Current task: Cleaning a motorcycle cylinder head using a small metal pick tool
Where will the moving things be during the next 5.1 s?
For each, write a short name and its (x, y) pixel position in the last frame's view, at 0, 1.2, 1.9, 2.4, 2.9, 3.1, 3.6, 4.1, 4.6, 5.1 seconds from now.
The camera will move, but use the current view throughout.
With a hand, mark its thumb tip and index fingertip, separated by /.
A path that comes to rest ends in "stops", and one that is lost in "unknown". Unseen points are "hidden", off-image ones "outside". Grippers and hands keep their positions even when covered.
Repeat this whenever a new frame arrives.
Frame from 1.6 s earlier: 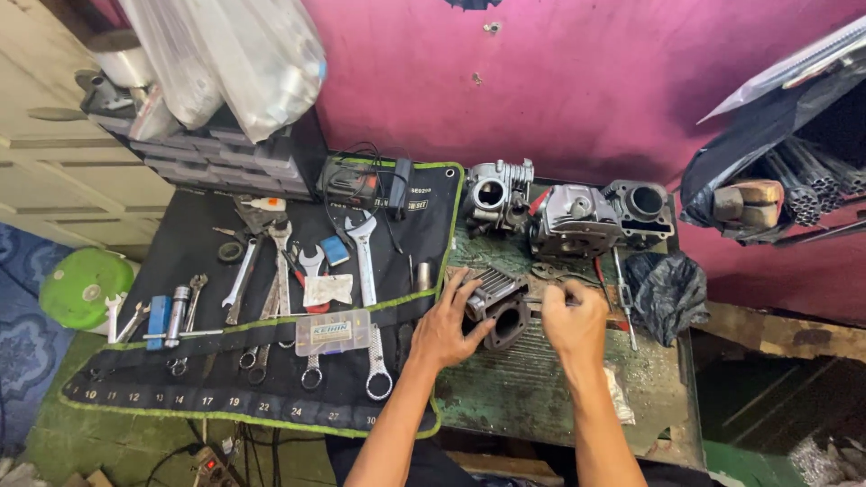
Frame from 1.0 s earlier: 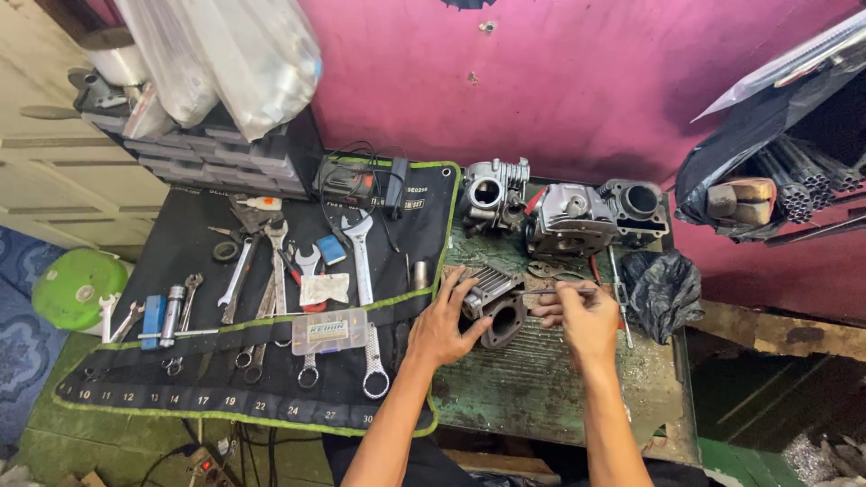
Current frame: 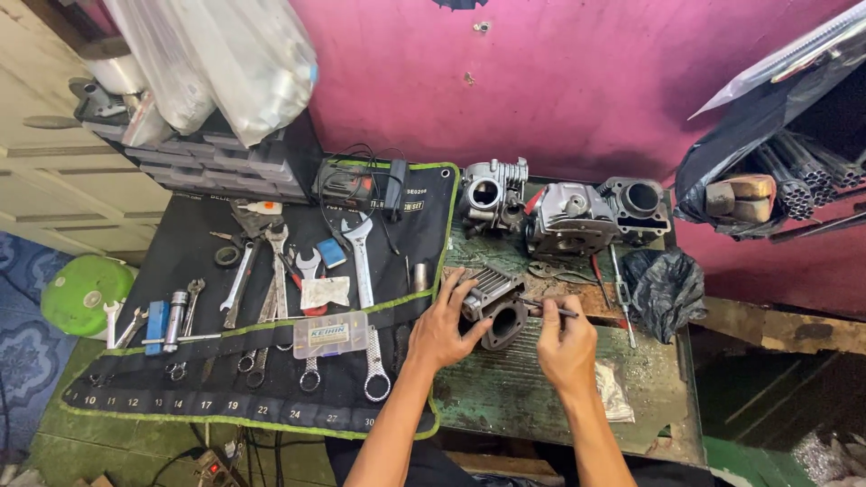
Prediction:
right hand: (547, 305)/(540, 313) (539, 290)/(527, 298) (545, 291)/(533, 299) (544, 289)/(536, 296) (545, 290)/(535, 299) (541, 292)/(527, 301) (563, 296)/(549, 303) (548, 302)/(537, 306) (549, 299)/(554, 286) (554, 304)/(560, 294)

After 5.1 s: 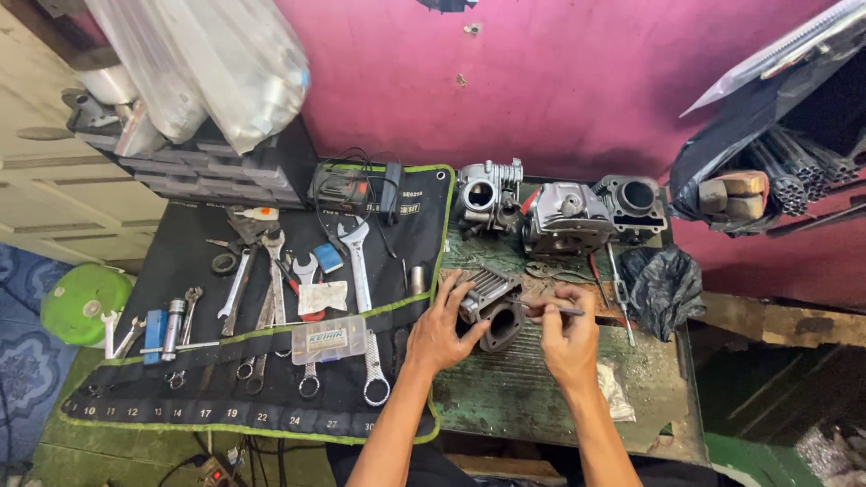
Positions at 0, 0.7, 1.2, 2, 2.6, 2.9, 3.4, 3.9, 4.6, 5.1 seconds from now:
thin metal pick tool: (551, 307) (544, 310) (529, 315) (538, 320) (538, 313) (530, 308) stops
right hand: (549, 304)/(556, 294) (529, 305)/(537, 315) (515, 312)/(517, 316) (527, 320)/(526, 315) (541, 316)/(544, 328) (529, 313)/(532, 322) (535, 301)/(539, 313) (538, 306)/(542, 319) (537, 305)/(537, 316) (531, 315)/(534, 324)

